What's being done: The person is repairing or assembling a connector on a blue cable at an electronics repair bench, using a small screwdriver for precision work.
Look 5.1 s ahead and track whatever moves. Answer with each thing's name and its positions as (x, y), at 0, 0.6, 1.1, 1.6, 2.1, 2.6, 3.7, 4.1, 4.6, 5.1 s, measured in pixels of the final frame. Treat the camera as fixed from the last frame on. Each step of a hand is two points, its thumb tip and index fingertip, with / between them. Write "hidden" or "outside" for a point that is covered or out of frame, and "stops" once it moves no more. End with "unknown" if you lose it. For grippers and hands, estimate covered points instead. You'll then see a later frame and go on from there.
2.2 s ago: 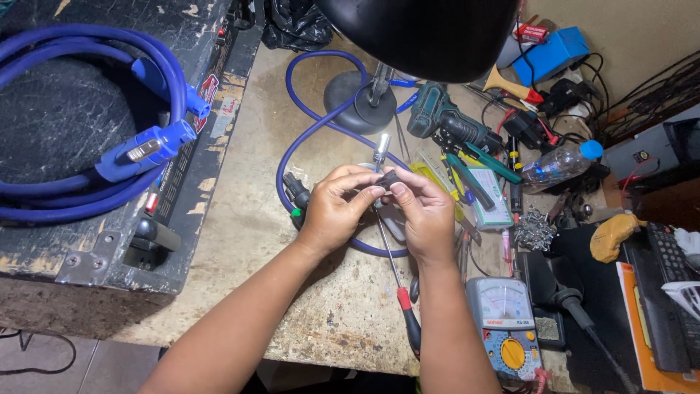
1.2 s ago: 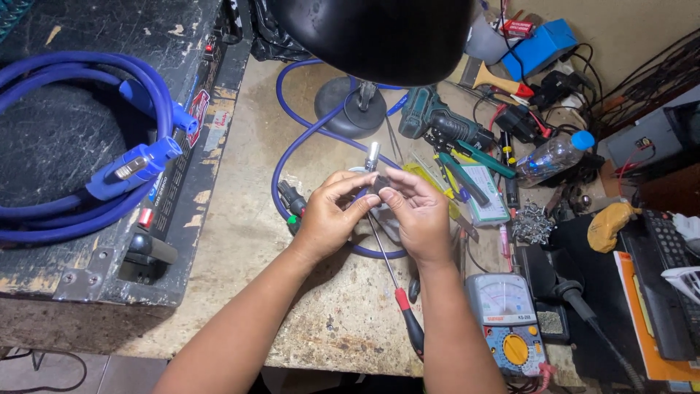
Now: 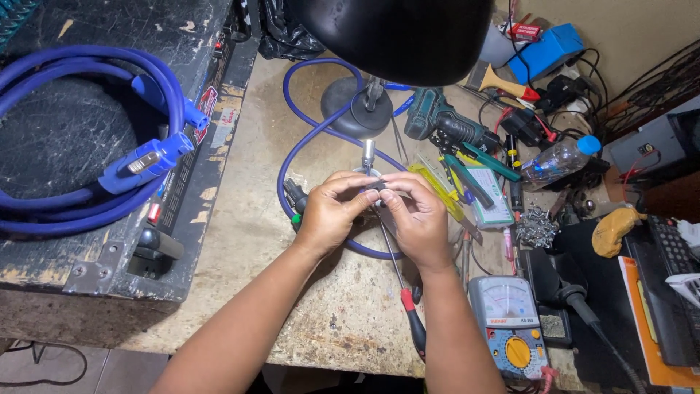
thin blue cable with connector insert: (310, 135) (314, 136) (307, 140) (308, 141) (311, 140) (313, 141) (329, 137) (330, 141) stops
left hand: (378, 193)/(375, 178) (372, 187)/(376, 174) (362, 186)/(366, 173) (370, 194)/(370, 178) (372, 192)/(369, 166) (371, 191)/(374, 172) (329, 152)/(339, 139) (339, 158)/(351, 149) (351, 168)/(359, 159) (355, 171)/(364, 160)
right hand: (385, 188)/(384, 187) (386, 188)/(383, 186) (377, 196)/(373, 194) (376, 197)/(373, 197) (377, 193)/(375, 193) (375, 193)/(377, 191) (367, 193)/(377, 177) stops

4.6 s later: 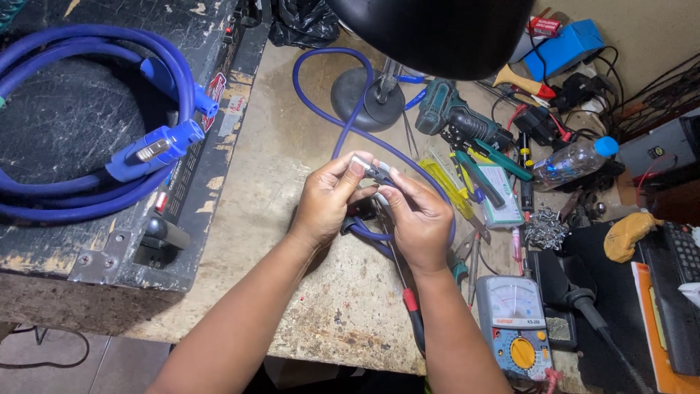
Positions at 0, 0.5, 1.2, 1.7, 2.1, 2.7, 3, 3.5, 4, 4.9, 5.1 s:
thin blue cable with connector insert: (343, 135) (342, 135) (339, 140) (354, 142) (378, 149) (356, 145) (359, 142) (368, 116) (353, 132) stops
small black plastic strain-relief clamp: (382, 176) (380, 175) (385, 176) (455, 164) (480, 161) (443, 162) (428, 164) (410, 171) (393, 179) stops
silver metal connector shell: (304, 182) (304, 182) (304, 182) (304, 182) (304, 182) (328, 167) (340, 159) (360, 147) (365, 159) (378, 169) (381, 171)
left hand: (361, 160)/(370, 152) (365, 164)/(374, 153) (368, 164)/(374, 141) (351, 235)/(360, 220) (387, 245)/(384, 216) (383, 217)/(365, 194) (375, 211)/(372, 197) (355, 153)/(354, 128) (363, 157)/(365, 140) (372, 165)/(372, 142) (374, 165)/(376, 142)
right hand: (382, 187)/(392, 170) (382, 185)/(391, 168) (393, 183)/(394, 167) (453, 179)/(457, 168) (477, 178)/(482, 165) (445, 173)/(445, 161) (430, 176)/(434, 160) (415, 182)/(419, 165) (392, 187)/(404, 170) stops

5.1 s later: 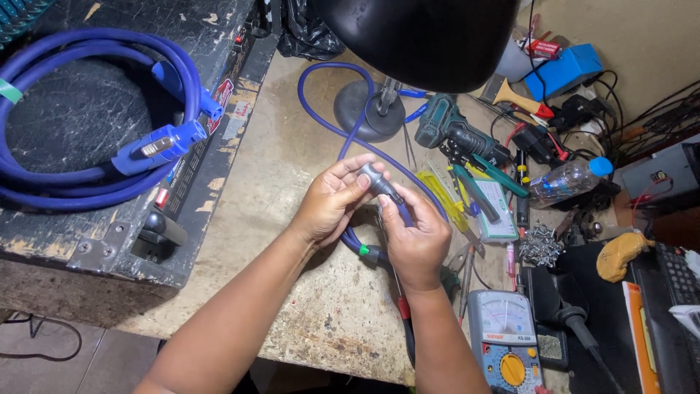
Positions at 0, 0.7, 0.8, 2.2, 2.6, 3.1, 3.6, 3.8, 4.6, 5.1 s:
silver metal connector shell: (375, 180) (374, 183) (374, 183) (349, 182) (345, 181) (344, 185) (336, 185) (346, 187) hidden hidden
left hand: (370, 174)/(373, 152) (369, 178)/(370, 159) (369, 178)/(371, 161) (372, 185)/(372, 160) (366, 181)/(369, 160) (369, 183)/(371, 163) (343, 161)/(357, 150) (373, 185)/(377, 168) (370, 178)/(378, 169) (368, 178)/(377, 165)
right hand: (384, 196)/(395, 182) (385, 195)/(392, 183) (387, 197)/(394, 183) (383, 199)/(388, 186) (370, 202)/(380, 186) (374, 202)/(383, 186) (379, 202)/(394, 184) (376, 201)/(391, 184) (378, 202)/(393, 184) (385, 201)/(386, 187)

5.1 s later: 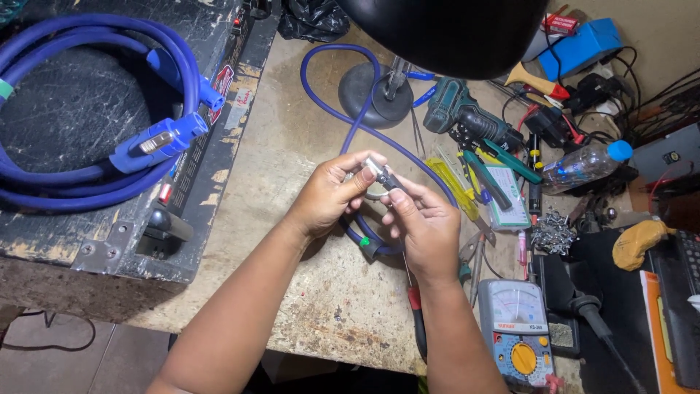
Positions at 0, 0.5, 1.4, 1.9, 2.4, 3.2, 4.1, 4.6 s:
left hand: (375, 167)/(384, 152) (374, 164)/(385, 155) (373, 176)/(385, 167) (369, 175)/(382, 164) (370, 164)/(376, 155) (374, 163)/(379, 153) (380, 178)/(388, 160) (374, 165)/(375, 164)
right hand: (393, 191)/(394, 176) (395, 193)/(394, 181) (384, 208)/(394, 204) (379, 206)/(396, 199) (381, 194)/(399, 179) (392, 193)/(400, 181) (393, 198)/(406, 178) (386, 195)/(394, 180)

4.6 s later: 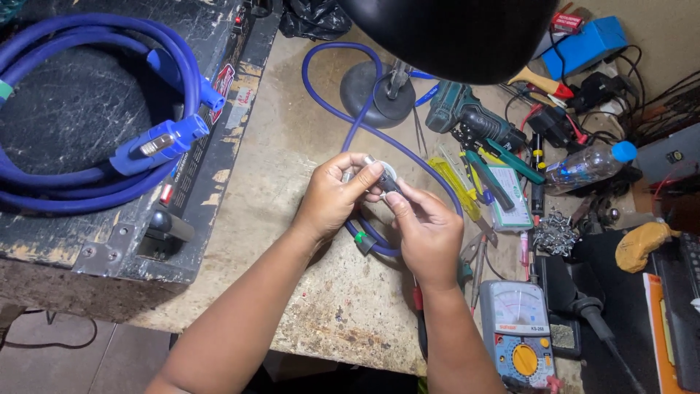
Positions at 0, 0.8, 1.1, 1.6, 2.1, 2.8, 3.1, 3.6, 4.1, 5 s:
silver metal connector shell: hidden hidden hidden hidden hidden (335, 162) (348, 157) (372, 169) stops
left hand: (378, 165)/(378, 164) (375, 162)/(373, 175) (373, 157)/(384, 162) (377, 173)/(385, 162) (365, 175)/(374, 156) (318, 136)/(341, 134) (340, 143)/(343, 133) (366, 163)/(366, 151) (368, 166)/(370, 150) (377, 178)/(385, 155)
right hand: (389, 196)/(398, 181) (398, 189)/(387, 195) (393, 194)/(404, 180) (385, 204)/(404, 187) (383, 205)/(395, 188) (383, 199)/(395, 187) (379, 200)/(391, 188) (389, 198)/(400, 187) (392, 198)/(399, 189) (394, 196)/(399, 183)

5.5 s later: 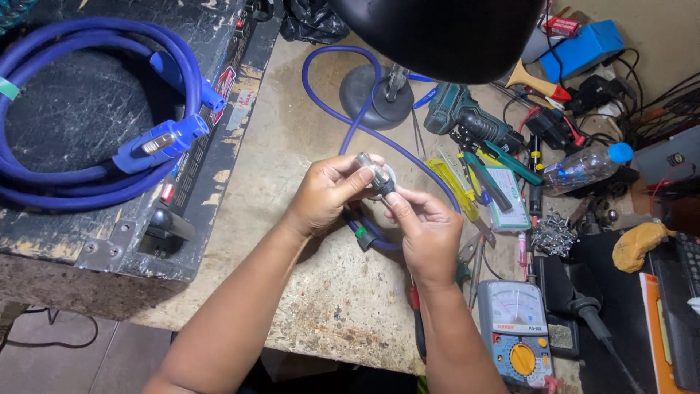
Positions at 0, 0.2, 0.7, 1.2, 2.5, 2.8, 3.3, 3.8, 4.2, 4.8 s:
small black plastic strain-relief clamp: (386, 187) (381, 181) (339, 142) hidden hidden hidden hidden hidden hidden hidden
silver metal connector shell: (373, 171) (366, 162) (320, 129) (374, 168) stops
black connector boot with green ring: (364, 239) (364, 239) (361, 221) (396, 189) (393, 191) (389, 187) (392, 189) (398, 189) (388, 186) (392, 189)
left hand: (369, 166)/(378, 156) (358, 153)/(371, 141) (299, 119)/(319, 112) (374, 162)/(377, 159) (377, 162)/(376, 158) (374, 163)/(373, 161) (375, 164)/(374, 155) (376, 164)/(375, 155) (373, 164)/(368, 161) (372, 165)/(369, 157)
right hand: (390, 196)/(395, 185) (383, 250)/(400, 181) (352, 236)/(355, 211) (382, 199)/(405, 179) (381, 198)/(401, 178) (382, 197)/(396, 184) (382, 196)/(401, 178) (390, 195)/(402, 175) (385, 198)/(390, 192) (380, 197)/(397, 179)

